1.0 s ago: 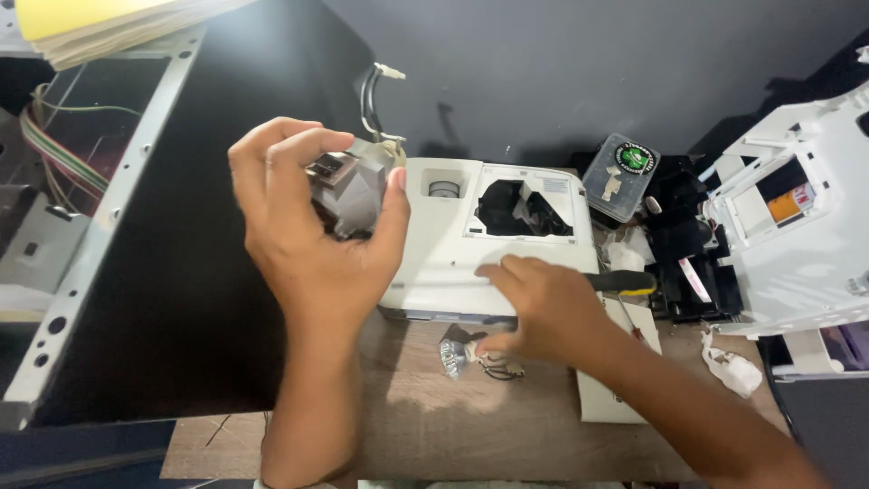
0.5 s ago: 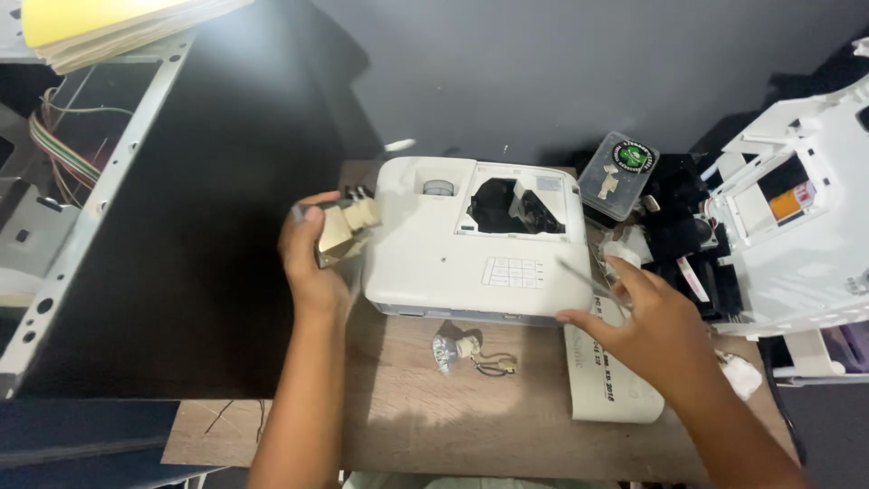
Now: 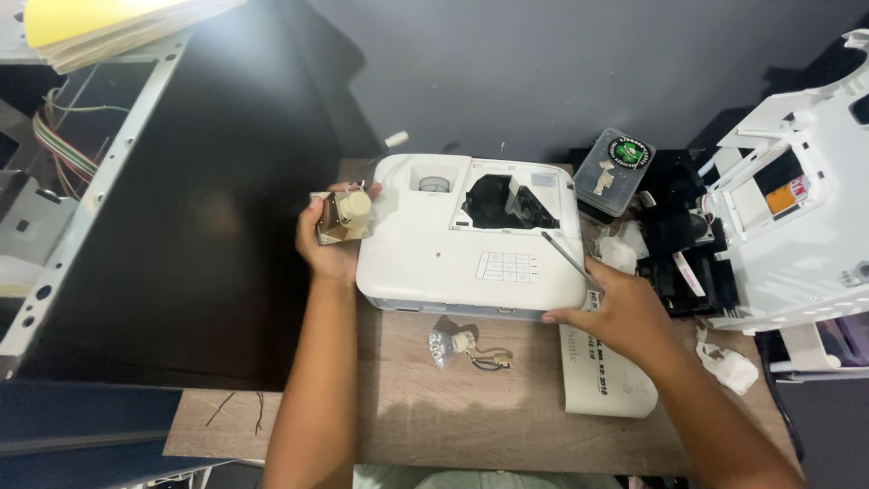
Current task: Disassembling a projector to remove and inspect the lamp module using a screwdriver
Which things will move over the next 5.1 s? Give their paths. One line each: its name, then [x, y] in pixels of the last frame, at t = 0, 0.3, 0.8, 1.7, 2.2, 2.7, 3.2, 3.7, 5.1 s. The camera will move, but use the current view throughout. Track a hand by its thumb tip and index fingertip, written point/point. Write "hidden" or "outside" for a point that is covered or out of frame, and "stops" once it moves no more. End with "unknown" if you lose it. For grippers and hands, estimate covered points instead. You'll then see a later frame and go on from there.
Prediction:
projector lamp module with cable: [345, 215] [352, 213] [352, 210] [383, 196] [428, 209] [461, 220] [456, 212] [440, 209] [438, 205]
long screwdriver with black and yellow handle: [595, 283] [595, 280] [586, 263] [601, 355] [635, 400] [647, 386] [662, 370] [661, 299] [630, 297]
white projector: [471, 236] [473, 233] [467, 222] [474, 217] stops
white lamp cover with black lettering: [607, 364] [607, 364] [607, 364] [606, 341] [621, 333] [612, 351] stops
left hand: [314, 200]/[344, 186] [326, 201]/[355, 185] [326, 198]/[356, 179] [376, 190]/[386, 161] [426, 203]/[434, 172] [462, 214]/[471, 185] [432, 186]/[470, 181] [417, 181]/[462, 179] [414, 173]/[453, 176]
right hand: [543, 324]/[577, 258] [548, 312]/[579, 248] [538, 305]/[576, 244] [536, 367]/[537, 329] [589, 399]/[589, 372] [665, 367]/[643, 369] [629, 420]/[617, 427] [673, 390]/[690, 354] [748, 359]/[690, 306]

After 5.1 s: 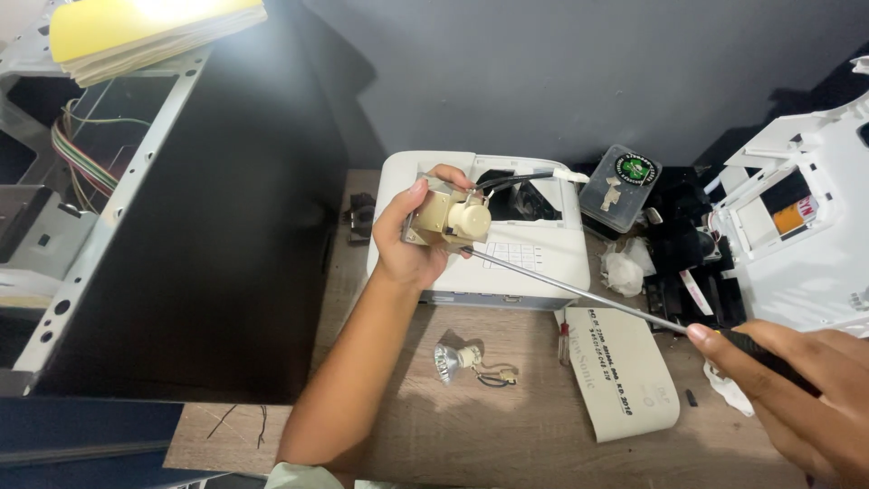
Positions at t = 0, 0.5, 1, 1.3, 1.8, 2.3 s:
projector lamp module with cable: [448, 217] [449, 213] [452, 212] [452, 211] [467, 218] [471, 217]
long screwdriver with black and yellow handle: [638, 314] [644, 301] [635, 298] [636, 298] [634, 291] [639, 267]
left hand: [425, 185]/[463, 189] [426, 184]/[464, 185] [432, 183]/[464, 185] [432, 182]/[466, 186] [451, 192]/[472, 190] [455, 194]/[476, 193]
right hand: [757, 379]/[699, 325] [766, 350]/[693, 310] [757, 347]/[686, 307] [757, 343]/[688, 305] [708, 342]/[666, 284] [674, 297]/[693, 259]

